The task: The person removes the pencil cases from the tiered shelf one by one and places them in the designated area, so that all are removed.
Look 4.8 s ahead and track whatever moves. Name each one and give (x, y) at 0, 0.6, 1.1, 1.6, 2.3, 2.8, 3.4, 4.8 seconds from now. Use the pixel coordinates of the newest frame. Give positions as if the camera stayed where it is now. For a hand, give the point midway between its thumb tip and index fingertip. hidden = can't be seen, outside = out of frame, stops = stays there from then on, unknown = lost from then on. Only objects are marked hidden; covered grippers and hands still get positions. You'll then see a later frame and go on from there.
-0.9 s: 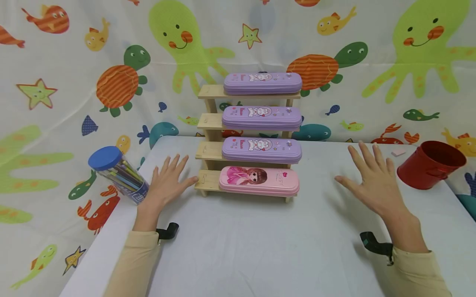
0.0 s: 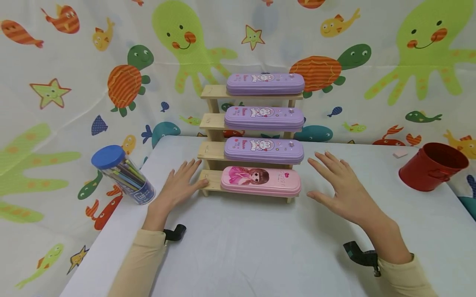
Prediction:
pink pencil case: (260, 180) (260, 180) (260, 180) (260, 181) (258, 186) (256, 182) (283, 151) (338, 133)
right hand: (305, 177) (285, 191) (277, 194) (277, 190) (273, 193) (276, 191) (304, 168) (346, 148)

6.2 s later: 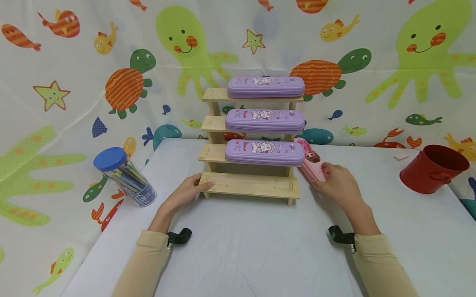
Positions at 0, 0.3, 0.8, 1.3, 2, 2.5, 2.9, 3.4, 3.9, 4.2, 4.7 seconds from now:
purple pencil case: (265, 153) (265, 153) (265, 153) (265, 153) (265, 153) (264, 153) (263, 156) (262, 160) (261, 161) (265, 151) (295, 127)
right hand: (315, 176) (310, 177) (302, 180) (308, 172) (291, 156) (285, 158) (284, 164) (282, 167) (282, 168) (287, 162) (319, 146)

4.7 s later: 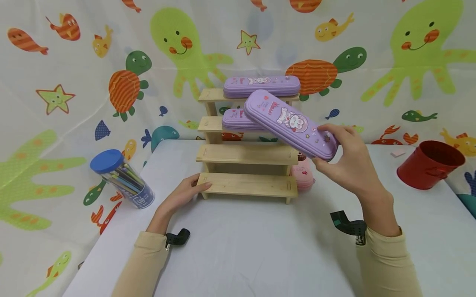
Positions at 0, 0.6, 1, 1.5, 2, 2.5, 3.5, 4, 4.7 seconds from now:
purple pencil case: (291, 125) (328, 117) (338, 122) (335, 135) (332, 151) (329, 161) (322, 164) stops
right hand: (314, 144) (345, 137) (353, 139) (348, 148) (343, 161) (336, 170) (324, 176) (318, 166) (294, 131)

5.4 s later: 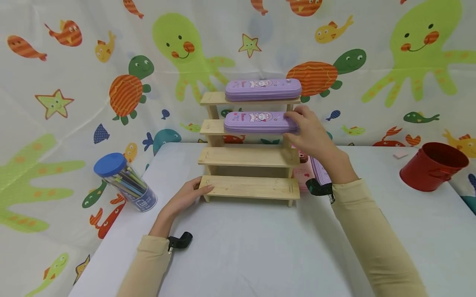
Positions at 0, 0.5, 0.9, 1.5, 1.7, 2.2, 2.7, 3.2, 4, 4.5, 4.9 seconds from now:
purple pencil case: (263, 123) (261, 125) (261, 130) (278, 134) (288, 138) (319, 140) (348, 145) (356, 156) (353, 164) stops
right hand: (282, 125) (281, 130) (281, 136) (296, 143) (303, 147) (334, 153) (357, 159) (365, 169) (356, 178) (352, 178) (352, 182)

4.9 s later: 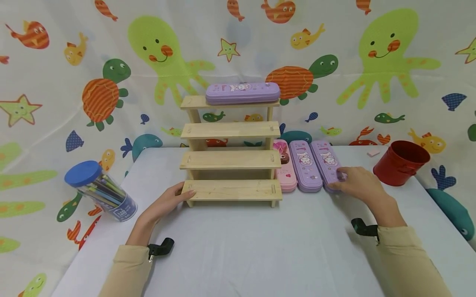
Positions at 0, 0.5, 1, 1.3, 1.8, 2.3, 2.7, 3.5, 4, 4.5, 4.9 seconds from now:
purple pencil case: (242, 93) (242, 93) (242, 93) (242, 93) (242, 93) (242, 93) (241, 94) (239, 96) (240, 98) (258, 107) (283, 111)
right hand: (330, 181) (319, 166) (301, 144) (287, 131) (274, 102) (264, 91) (262, 96) (262, 100) (261, 105) (275, 115) (297, 122)

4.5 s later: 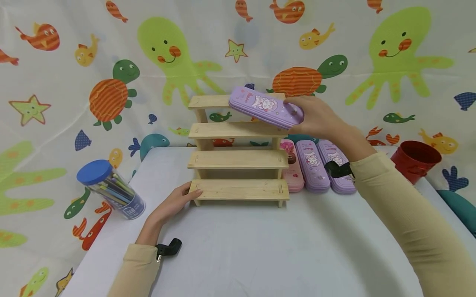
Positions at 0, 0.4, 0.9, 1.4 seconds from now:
purple pencil case: (266, 108) (291, 112) (322, 119) (351, 139)
right hand: (283, 116) (305, 123) (335, 135) (360, 153)

